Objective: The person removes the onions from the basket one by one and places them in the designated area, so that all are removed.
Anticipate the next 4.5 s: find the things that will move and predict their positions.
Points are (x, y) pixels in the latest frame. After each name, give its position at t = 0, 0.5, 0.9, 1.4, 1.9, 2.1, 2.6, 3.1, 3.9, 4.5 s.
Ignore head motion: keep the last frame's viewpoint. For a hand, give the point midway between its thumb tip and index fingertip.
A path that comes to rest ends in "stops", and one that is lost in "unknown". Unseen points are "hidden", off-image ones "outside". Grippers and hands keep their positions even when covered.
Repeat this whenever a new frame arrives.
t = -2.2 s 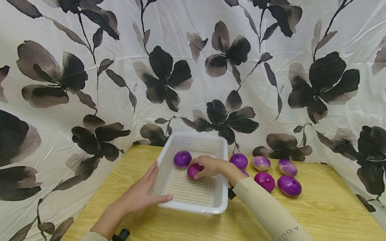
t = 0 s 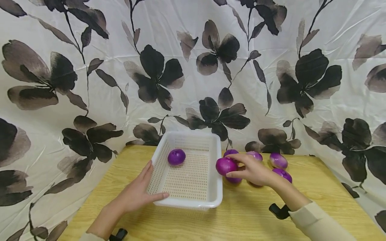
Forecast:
magenta onion: (226, 166) (234, 172) (236, 185) (236, 192) (236, 195) stops
right hand: (220, 165) (226, 171) (229, 183) (229, 190) (228, 192) (229, 191) (230, 191) (231, 190) (228, 173) (210, 164)

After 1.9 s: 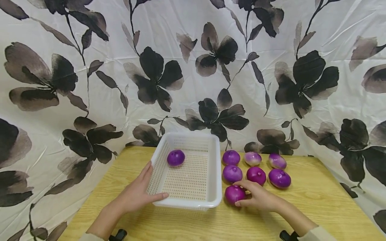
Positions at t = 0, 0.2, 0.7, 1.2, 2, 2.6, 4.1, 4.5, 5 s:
right hand: (228, 192) (228, 191) (229, 192) (230, 190) (227, 174) (209, 165) (172, 155) (169, 157) (163, 161)

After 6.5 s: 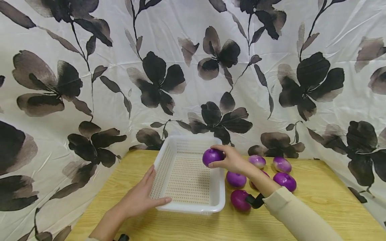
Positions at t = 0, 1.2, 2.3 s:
violet onion: (213, 158) (257, 180) (266, 198)
right hand: (204, 156) (246, 178) (257, 195)

